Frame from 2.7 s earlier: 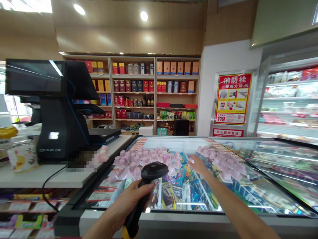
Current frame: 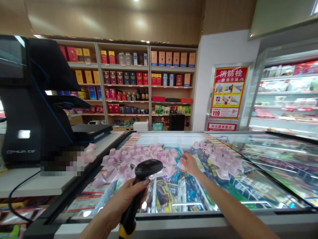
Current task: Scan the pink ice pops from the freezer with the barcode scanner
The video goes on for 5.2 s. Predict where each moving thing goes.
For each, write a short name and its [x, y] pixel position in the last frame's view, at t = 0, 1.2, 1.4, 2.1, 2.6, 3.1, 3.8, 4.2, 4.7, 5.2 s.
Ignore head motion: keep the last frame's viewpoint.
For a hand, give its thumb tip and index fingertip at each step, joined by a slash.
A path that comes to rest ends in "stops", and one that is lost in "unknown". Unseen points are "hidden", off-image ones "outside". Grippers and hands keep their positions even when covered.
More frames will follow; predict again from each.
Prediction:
black and yellow barcode scanner: [141, 185] [143, 186] [145, 188] [143, 189] [143, 185] [139, 190] [142, 193] [147, 190] [139, 185] [138, 188]
pink ice pop: hidden [189, 150] [189, 152] [187, 152] [184, 156] hidden hidden hidden hidden hidden
pink ice pop: hidden hidden hidden hidden hidden [209, 152] [185, 156] [186, 158] [180, 158] hidden
left hand: [150, 180]/[148, 188] [151, 182]/[149, 193] [154, 185]/[151, 194] [152, 184]/[150, 194] [152, 179]/[149, 188] [149, 184]/[146, 195] [153, 186]/[151, 196] [156, 183]/[153, 191] [148, 179]/[145, 186] [147, 180]/[145, 186]
right hand: [181, 159]/[181, 157] [191, 146]/[188, 144] [191, 148]/[189, 146] [189, 148]/[188, 147] [183, 153]/[182, 152] [211, 157]/[211, 153] [189, 151]/[186, 152] [190, 153]/[187, 153] [182, 156]/[182, 152] [168, 149]/[171, 146]

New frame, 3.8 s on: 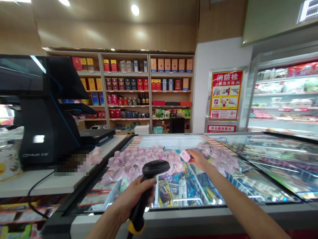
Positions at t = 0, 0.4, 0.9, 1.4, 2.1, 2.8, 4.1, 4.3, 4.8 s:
black and yellow barcode scanner: [148, 185] [151, 182] [144, 180] [143, 182] [140, 192] [148, 188] [141, 191] [148, 191] [141, 182]
pink ice pop: hidden hidden hidden hidden [198, 164] [180, 155] hidden hidden hidden
pink ice pop: hidden hidden hidden hidden hidden hidden [196, 160] [186, 156] [174, 157]
left hand: [157, 179]/[155, 187] [159, 176]/[157, 183] [152, 175]/[149, 181] [151, 175]/[150, 181] [149, 186]/[146, 193] [156, 182]/[155, 191] [151, 184]/[148, 191] [157, 184]/[154, 194] [150, 175]/[148, 184]
right hand: [188, 151]/[185, 152] [189, 153]/[186, 153] [182, 156]/[182, 153] [168, 150]/[172, 147] [200, 161]/[200, 161] [185, 151]/[184, 152] [199, 157]/[197, 156] [188, 153]/[186, 152] [177, 157]/[175, 154]

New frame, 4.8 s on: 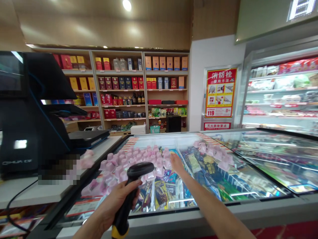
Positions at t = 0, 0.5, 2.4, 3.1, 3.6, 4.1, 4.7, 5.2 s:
black and yellow barcode scanner: [132, 188] [143, 177] [149, 172] [145, 176] [151, 174] [152, 184] [141, 176] [151, 170]
pink ice pop: hidden hidden [183, 149] [166, 153] hidden hidden hidden hidden
pink ice pop: hidden hidden hidden hidden [203, 148] [181, 151] [167, 151] hidden
left hand: [142, 179]/[140, 188] [150, 172]/[147, 179] [155, 167]/[154, 173] [154, 170]/[153, 176] [160, 169]/[156, 176] [160, 177]/[157, 183] [150, 169]/[149, 175] [158, 165]/[156, 171]
right hand: [172, 156]/[171, 154] [201, 148]/[200, 145] [185, 147]/[184, 145] [168, 152]/[166, 149] [204, 151]/[202, 149] [184, 148]/[180, 146] [169, 149]/[169, 146] [197, 148]/[196, 146]

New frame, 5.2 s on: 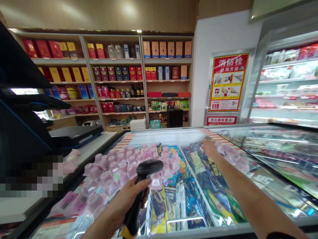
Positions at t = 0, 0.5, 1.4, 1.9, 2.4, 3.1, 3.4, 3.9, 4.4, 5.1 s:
black and yellow barcode scanner: [142, 186] [131, 211] [102, 205] [91, 206] [90, 204] [137, 210] [133, 221] [134, 204] [144, 199] [137, 223]
pink ice pop: [204, 141] [179, 152] [167, 149] [165, 149] [163, 149] hidden hidden hidden hidden hidden
pink ice pop: hidden hidden hidden hidden hidden [224, 175] [198, 183] [185, 165] [186, 162] hidden
pink ice pop: hidden hidden hidden hidden hidden hidden hidden hidden [218, 155] [186, 159]
left hand: [151, 179]/[149, 187] [144, 198]/[140, 210] [118, 191]/[117, 200] [106, 193]/[108, 198] [108, 191]/[107, 199] [151, 200]/[147, 210] [147, 210]/[147, 221] [148, 194]/[144, 203] [155, 189]/[153, 198] [152, 209]/[146, 219]
right hand: [202, 147]/[200, 145] [183, 148]/[182, 145] [170, 146]/[167, 144] [169, 146]/[167, 143] [165, 146]/[163, 143] [216, 156]/[212, 155] [193, 151]/[188, 151] [186, 153]/[185, 150] [222, 157]/[219, 154] [193, 155]/[190, 154]

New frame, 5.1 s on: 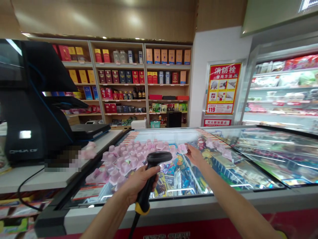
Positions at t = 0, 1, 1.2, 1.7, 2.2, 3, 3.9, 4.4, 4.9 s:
black and yellow barcode scanner: [152, 173] [158, 172] [156, 175] [152, 172] [158, 164] [150, 169] [149, 165] [157, 157] [164, 156]
pink ice pop: hidden hidden hidden hidden [208, 141] [177, 145] [178, 145] hidden hidden
left hand: [160, 166]/[156, 173] [167, 166]/[164, 175] [166, 169]/[163, 178] [161, 166]/[158, 174] [165, 160]/[163, 166] [159, 162]/[156, 169] [159, 157]/[157, 164] [164, 153]/[162, 159] [171, 152]/[170, 159]

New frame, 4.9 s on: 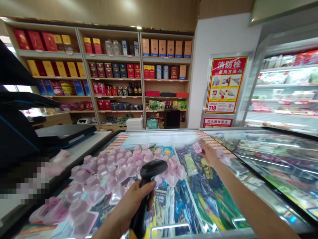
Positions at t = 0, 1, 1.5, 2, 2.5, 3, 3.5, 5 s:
black and yellow barcode scanner: [146, 187] [134, 223] [156, 219] outside [139, 220] [145, 219] outside [114, 230]
pink ice pop: [197, 147] [177, 160] hidden hidden hidden hidden hidden hidden
pink ice pop: hidden hidden [208, 161] [180, 161] hidden hidden hidden hidden
pink ice pop: hidden hidden hidden hidden [220, 156] [203, 157] [176, 179] [177, 165]
left hand: [156, 182]/[155, 192] [151, 210]/[146, 225] [170, 207]/[164, 217] [150, 238]/outside [152, 207]/[149, 220] [159, 205]/[156, 218] outside [125, 229]/[126, 230]
right hand: [201, 145]/[198, 145] [179, 159]/[177, 154] [209, 157]/[206, 156] [186, 156]/[182, 152] [201, 151]/[200, 146] [207, 153]/[204, 151] [182, 170]/[182, 166] [176, 163]/[177, 156]

